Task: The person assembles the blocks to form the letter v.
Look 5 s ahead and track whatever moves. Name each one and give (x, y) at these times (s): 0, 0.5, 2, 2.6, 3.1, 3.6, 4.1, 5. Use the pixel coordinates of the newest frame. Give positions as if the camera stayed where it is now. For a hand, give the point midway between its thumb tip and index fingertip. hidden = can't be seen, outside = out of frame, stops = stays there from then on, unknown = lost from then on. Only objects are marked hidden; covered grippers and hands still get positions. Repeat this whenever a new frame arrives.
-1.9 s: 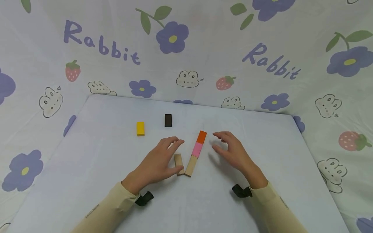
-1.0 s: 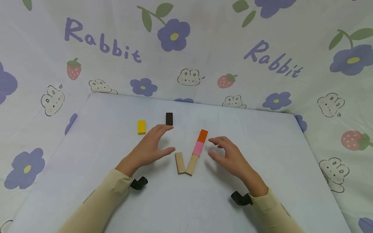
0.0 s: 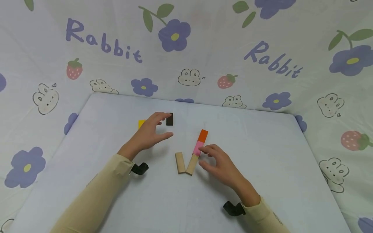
left hand: (176, 124) (175, 122) (175, 117) stops
right hand: (201, 153) (198, 157) (197, 162) stops

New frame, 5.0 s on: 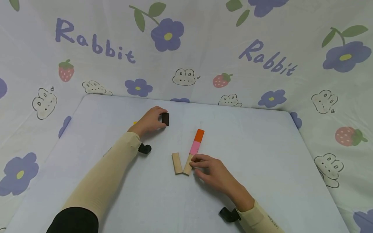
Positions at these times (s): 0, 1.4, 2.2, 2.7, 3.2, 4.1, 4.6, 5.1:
dark brown block: (166, 119) (164, 121) (166, 123) (168, 125) (169, 125) (170, 128) (171, 129) (171, 131)
left hand: (171, 118) (171, 120) (172, 123) (174, 124) (175, 125) (176, 127) stops

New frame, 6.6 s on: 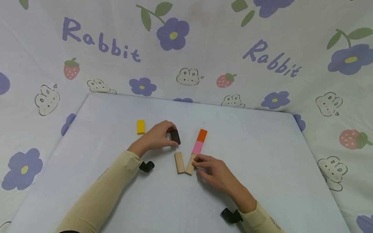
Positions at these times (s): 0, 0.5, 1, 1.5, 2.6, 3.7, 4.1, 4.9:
dark brown block: (175, 137) (176, 139) (176, 143) stops

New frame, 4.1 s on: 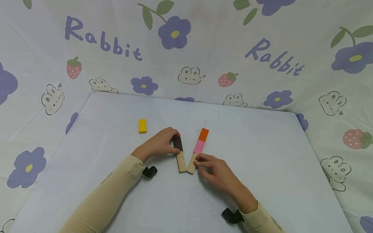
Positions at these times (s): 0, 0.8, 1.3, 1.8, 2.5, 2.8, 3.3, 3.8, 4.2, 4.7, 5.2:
left hand: (184, 142) (184, 141) (183, 139) (183, 135) (180, 132) (178, 131) (175, 129) (171, 127) (166, 125) (159, 123) (154, 123)

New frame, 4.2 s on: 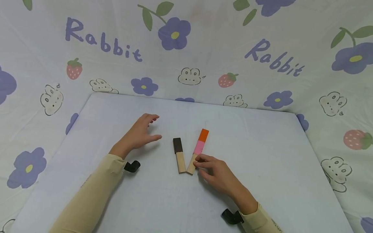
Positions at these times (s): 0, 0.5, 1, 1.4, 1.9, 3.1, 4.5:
left hand: (166, 125) (159, 124) (154, 123) stops

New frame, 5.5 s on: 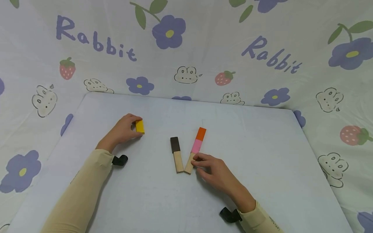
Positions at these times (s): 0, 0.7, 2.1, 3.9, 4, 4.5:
yellow block: (140, 127) (141, 127) (146, 126) (154, 126) (155, 126) (158, 125)
left hand: (150, 126) (151, 126) (155, 126) (163, 125) stops

